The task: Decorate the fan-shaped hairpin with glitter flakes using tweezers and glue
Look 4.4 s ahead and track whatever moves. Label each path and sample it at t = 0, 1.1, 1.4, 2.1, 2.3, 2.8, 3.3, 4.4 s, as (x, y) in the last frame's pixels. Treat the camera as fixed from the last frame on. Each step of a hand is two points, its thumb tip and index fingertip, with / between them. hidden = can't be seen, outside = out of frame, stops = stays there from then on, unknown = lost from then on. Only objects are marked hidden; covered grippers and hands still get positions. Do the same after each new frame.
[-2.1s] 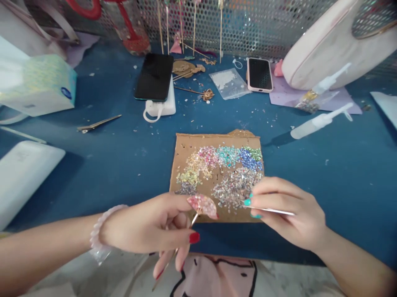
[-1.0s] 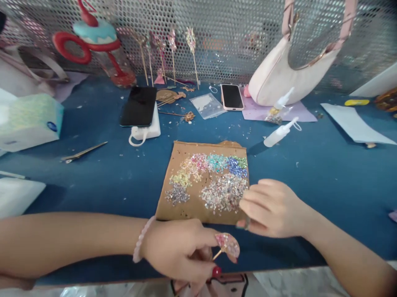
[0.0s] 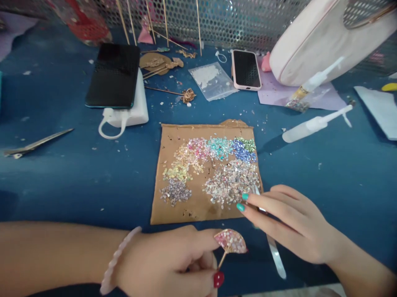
metal tweezers: (270, 237) (274, 217) (273, 211) (271, 211) (265, 206) (264, 203) (262, 210) (263, 208)
left hand: (217, 271)/(238, 252) (217, 271)/(238, 272) (215, 274)/(236, 268) (211, 271)/(245, 238) (210, 270)/(245, 236) (213, 271)/(247, 234) (212, 266)/(242, 232) (202, 279)/(251, 236)
right hand: (259, 221)/(241, 212) (258, 210)/(252, 212) (258, 205)/(252, 206) (256, 203)/(250, 207) (251, 199)/(246, 202) (251, 197)/(246, 201) (248, 204)/(243, 207) (250, 202)/(244, 206)

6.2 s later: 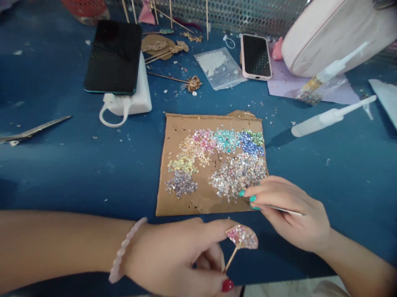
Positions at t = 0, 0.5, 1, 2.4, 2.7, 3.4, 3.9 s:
pink fan-shaped hairpin with gold stem: (239, 243) (239, 242) (239, 242) (232, 238) stops
metal tweezers: (272, 207) (274, 208) (273, 209) (278, 194) (276, 192) (281, 198) (280, 195)
left hand: (223, 283)/(249, 257) (225, 281)/(248, 255) (226, 281)/(249, 255) (238, 273)/(245, 254) (230, 274)/(244, 249) (234, 276)/(242, 248) (231, 268)/(241, 245)
right hand: (258, 200)/(253, 204) (259, 201)/(254, 205) (257, 202)/(253, 206) (265, 188)/(261, 193) (264, 188)/(261, 192) (268, 192)/(262, 195) (269, 190)/(263, 194)

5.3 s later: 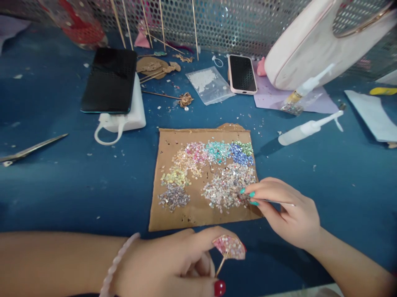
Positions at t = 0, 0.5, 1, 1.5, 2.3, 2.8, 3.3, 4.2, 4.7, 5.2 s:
pink fan-shaped hairpin with gold stem: (226, 254) (226, 254) (226, 255) (226, 252) (224, 235) (224, 233) (223, 231) (221, 219) stops
metal tweezers: (267, 200) (266, 200) (266, 201) (266, 200) (280, 207) (298, 225) (300, 237) (303, 250) stops
left hand: (223, 284)/(235, 259) (224, 286)/(234, 260) (223, 287)/(235, 264) (225, 284)/(237, 259) (229, 260)/(239, 248) (226, 255)/(236, 247) (230, 255)/(231, 249) (225, 244)/(236, 230) (225, 243)/(233, 238) (227, 242)/(234, 235)
right hand: (257, 196)/(252, 199) (256, 195)/(252, 199) (256, 196)/(251, 199) (257, 196)/(250, 200) (265, 203)/(262, 208) (275, 226)/(275, 232) (283, 233)/(277, 243) (282, 244)/(277, 246) stops

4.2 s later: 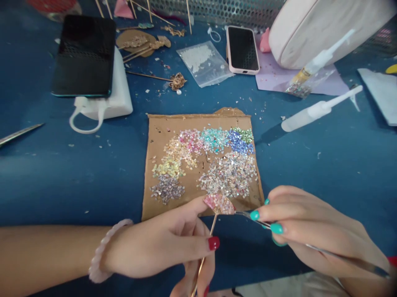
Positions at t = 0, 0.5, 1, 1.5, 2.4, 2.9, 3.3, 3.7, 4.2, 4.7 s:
metal tweezers: (307, 245) (305, 242) (306, 245) (307, 244) (307, 244) (309, 246) (310, 246) (310, 245) (312, 230) (306, 228)
left hand: (221, 237)/(233, 223) (221, 236)/(229, 230) (223, 235)/(230, 227) (223, 237)/(232, 227) (224, 234)/(233, 226) (224, 240)/(235, 229) (223, 235)/(236, 218) stops
right hand: (282, 237)/(278, 240) (279, 233)/(276, 238) (280, 236)/(275, 241) (282, 239)/(277, 236) (281, 233)/(274, 236) (284, 236)/(277, 238) (283, 232)/(279, 237) (280, 229)/(281, 233) (282, 221)/(281, 227) (276, 222)/(278, 223)

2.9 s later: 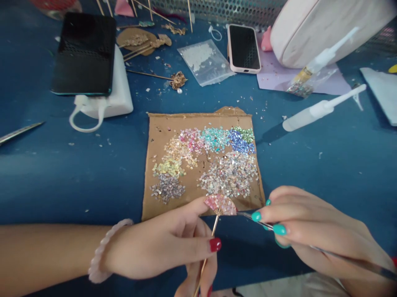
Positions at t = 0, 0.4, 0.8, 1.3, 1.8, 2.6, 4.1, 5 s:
pink fan-shaped hairpin with gold stem: (218, 212) (218, 213) (218, 213) (218, 212) (219, 213) (220, 223) (222, 231) (223, 231)
metal tweezers: (312, 247) (313, 247) (313, 246) (315, 231) (309, 229) (298, 199) (288, 191) (284, 197)
left hand: (225, 241)/(236, 229) (224, 235)/(237, 218) (224, 237)/(237, 216) (223, 234)/(234, 218) (225, 236)/(237, 217) (228, 245)/(234, 237) (228, 259)/(236, 244) (227, 259)/(244, 242)
right hand: (286, 236)/(279, 238) (285, 233)/(281, 237) (282, 230)/(283, 233) (284, 221)/(283, 228) (278, 222)/(280, 223) (272, 192)/(274, 192) (271, 186)/(267, 189) (266, 191)/(263, 193)

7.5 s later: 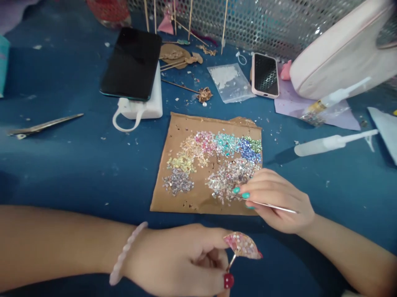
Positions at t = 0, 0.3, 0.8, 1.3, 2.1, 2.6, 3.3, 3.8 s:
pink fan-shaped hairpin with gold stem: (238, 251) (236, 240) (236, 237) (236, 236) (236, 236) (234, 229) stops
left hand: (224, 283)/(256, 261) (230, 267)/(255, 253) (231, 262)/(254, 251) (231, 260)/(254, 248) (231, 256)/(256, 245) (230, 253)/(255, 241) (230, 253)/(256, 242) (230, 255)/(255, 246)

